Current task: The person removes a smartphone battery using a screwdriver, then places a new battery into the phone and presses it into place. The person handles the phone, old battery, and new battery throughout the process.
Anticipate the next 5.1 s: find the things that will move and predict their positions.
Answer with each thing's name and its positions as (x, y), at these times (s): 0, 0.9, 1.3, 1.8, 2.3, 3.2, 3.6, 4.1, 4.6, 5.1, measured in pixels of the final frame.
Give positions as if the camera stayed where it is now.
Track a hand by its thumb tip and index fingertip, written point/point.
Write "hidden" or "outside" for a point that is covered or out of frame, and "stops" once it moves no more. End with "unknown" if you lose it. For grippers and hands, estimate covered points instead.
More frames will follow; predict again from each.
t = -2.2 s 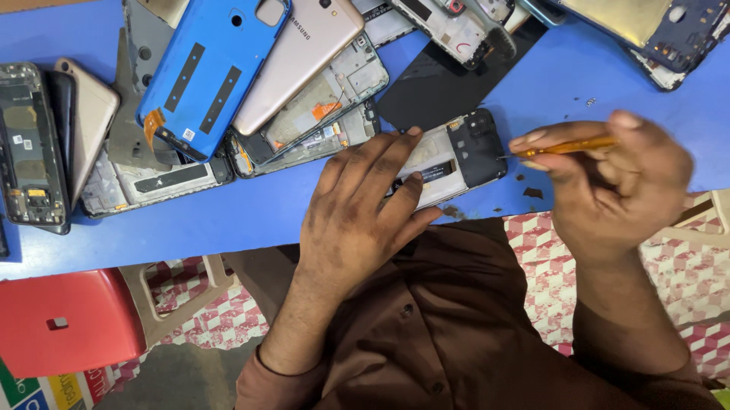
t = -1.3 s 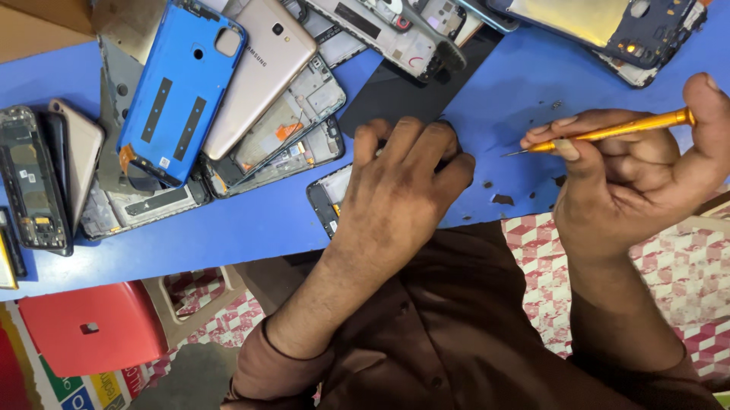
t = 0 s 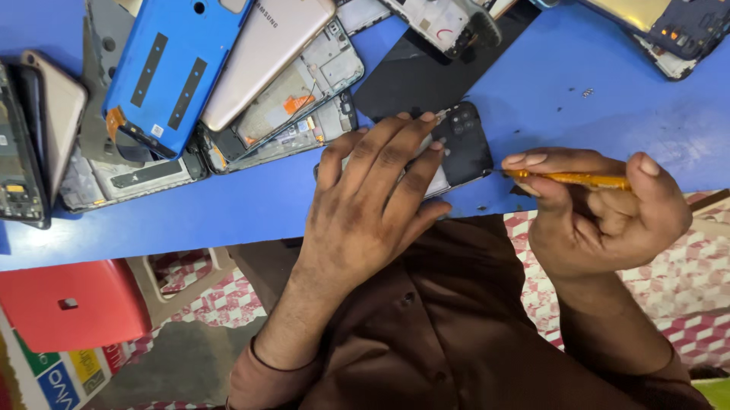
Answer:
orange precision screwdriver: (567, 179) (569, 172) (516, 173) (519, 174) (517, 166) (514, 173) (598, 167) (536, 173) (558, 166) (570, 165)
left hand: (449, 211)/(434, 152) (439, 200)/(424, 139) (436, 199)/(421, 139) (435, 199)/(419, 141) (435, 197)/(420, 139) (434, 201)/(418, 140) (437, 198)/(423, 143) (437, 200)/(423, 163) stops
right hand: (545, 174)/(648, 148) (543, 172)/(630, 147) (500, 181)/(539, 148) (502, 179)/(529, 154) (517, 172)/(532, 140) (526, 183)/(526, 154) (584, 163)/(676, 145) (519, 171)/(593, 142) (543, 164)/(625, 135) (555, 171)/(631, 137)

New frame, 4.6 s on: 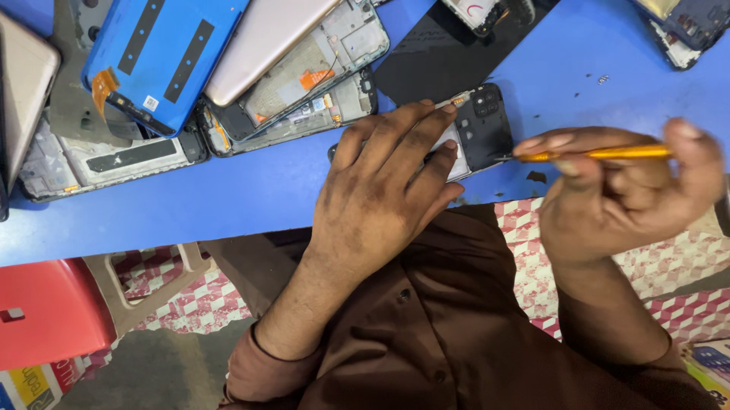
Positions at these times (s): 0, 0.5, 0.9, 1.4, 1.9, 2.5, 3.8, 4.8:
orange precision screwdriver: (593, 154) (604, 153) (597, 158) (570, 168) (551, 173) (551, 166) (562, 160) (551, 155)
right hand: (575, 152)/(670, 121) (585, 160)/(673, 123) (572, 160)/(658, 126) (537, 170)/(613, 141) (541, 174)/(557, 154) (545, 177)/(565, 153) (537, 184)/(574, 149) (534, 171)/(566, 130)

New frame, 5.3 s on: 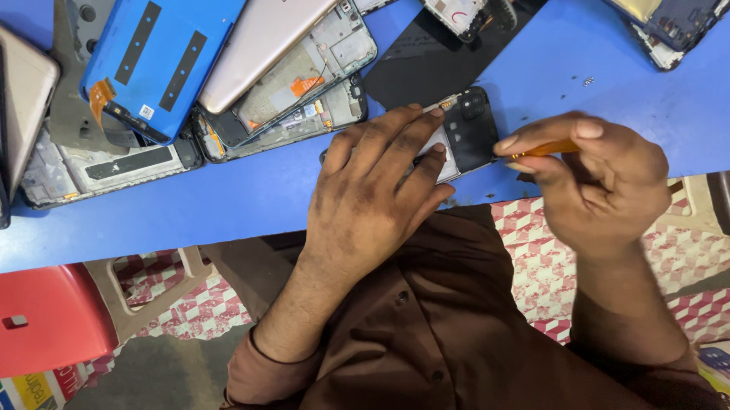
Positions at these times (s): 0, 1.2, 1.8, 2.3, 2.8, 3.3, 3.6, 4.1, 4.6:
orange precision screwdriver: (543, 149) (581, 133) (565, 143) (528, 159) (564, 138) (596, 125) (581, 134) (578, 135) (587, 132)
left hand: (451, 192)/(431, 158) (478, 166)/(480, 146) (474, 165)/(477, 153) (466, 172)/(470, 159) (468, 168)/(475, 155) (480, 163)/(478, 155) (485, 164)/(480, 156) (481, 166)/(473, 162) (479, 168)/(474, 162)
right hand: (532, 163)/(572, 117) (542, 142)/(653, 91) (534, 151)/(617, 101) (515, 171)/(537, 139) (530, 159)/(617, 104) (554, 138)/(677, 79) (540, 144)/(642, 99) stops

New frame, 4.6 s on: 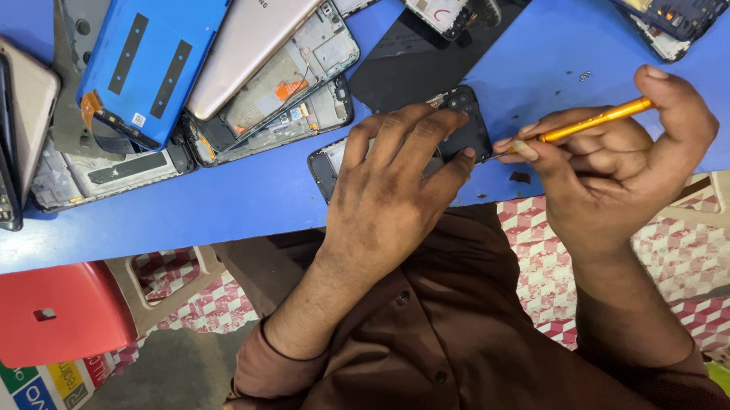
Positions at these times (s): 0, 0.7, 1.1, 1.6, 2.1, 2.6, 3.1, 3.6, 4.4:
orange precision screwdriver: (578, 128) (572, 134) (571, 131) (567, 118) (568, 119) (566, 117) (567, 113) (618, 94) (585, 117)
left hand: (467, 169)/(462, 162) (467, 170)/(462, 161) (466, 168)/(461, 162) (467, 167)/(461, 161) (468, 167)/(460, 162) (465, 163)/(461, 156) (476, 170)/(476, 158) (472, 165)/(479, 150) (481, 168)/(487, 140)
right hand: (531, 137)/(634, 91) (530, 136)/(636, 91) (530, 134)/(628, 93) (535, 121)/(614, 86) (536, 119)/(614, 87) (535, 120)/(613, 82) (530, 119)/(613, 81) (589, 93)/(677, 46) (543, 123)/(641, 82)

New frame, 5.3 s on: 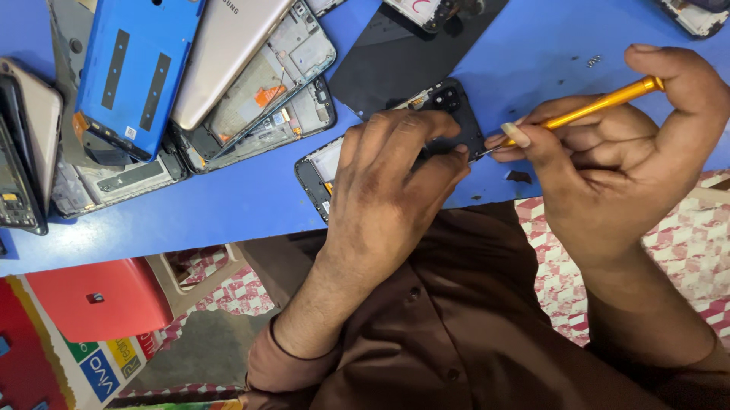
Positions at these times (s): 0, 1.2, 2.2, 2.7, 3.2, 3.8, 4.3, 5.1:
orange precision screwdriver: (574, 116) (565, 110) (561, 135) (572, 123) (568, 133) (614, 111) (564, 120) (571, 117)
left hand: (467, 170)/(456, 162) (457, 173)/(446, 167) (451, 185)/(444, 146) (442, 192)/(442, 141) (420, 178)/(428, 139) (406, 192)/(384, 166) (407, 187)/(380, 169) (409, 191)/(381, 172)
right hand: (530, 124)/(627, 76) (537, 117)/(605, 86) (520, 137)/(612, 102) (531, 127)/(608, 97) (526, 135)/(631, 87) (592, 101)/(615, 108) (517, 116)/(524, 131) (532, 122)/(591, 88)

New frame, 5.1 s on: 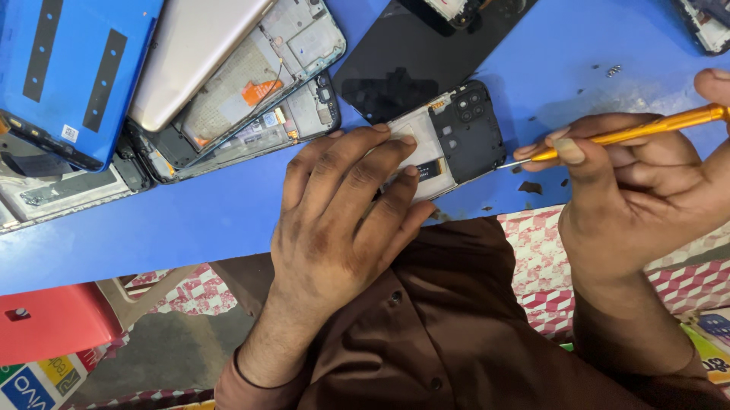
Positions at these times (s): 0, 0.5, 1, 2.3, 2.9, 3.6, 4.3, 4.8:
orange precision screwdriver: (616, 137) (615, 160) (609, 146) (573, 157) (610, 127) (599, 128) (605, 122) (602, 114)
right hand: (572, 138)/(640, 107) (561, 148)/(568, 149) (565, 145)/(600, 128) (541, 174)/(581, 138) (570, 129)/(580, 132) (556, 122)/(568, 127) (565, 127)/(651, 64) (568, 121)/(662, 56)

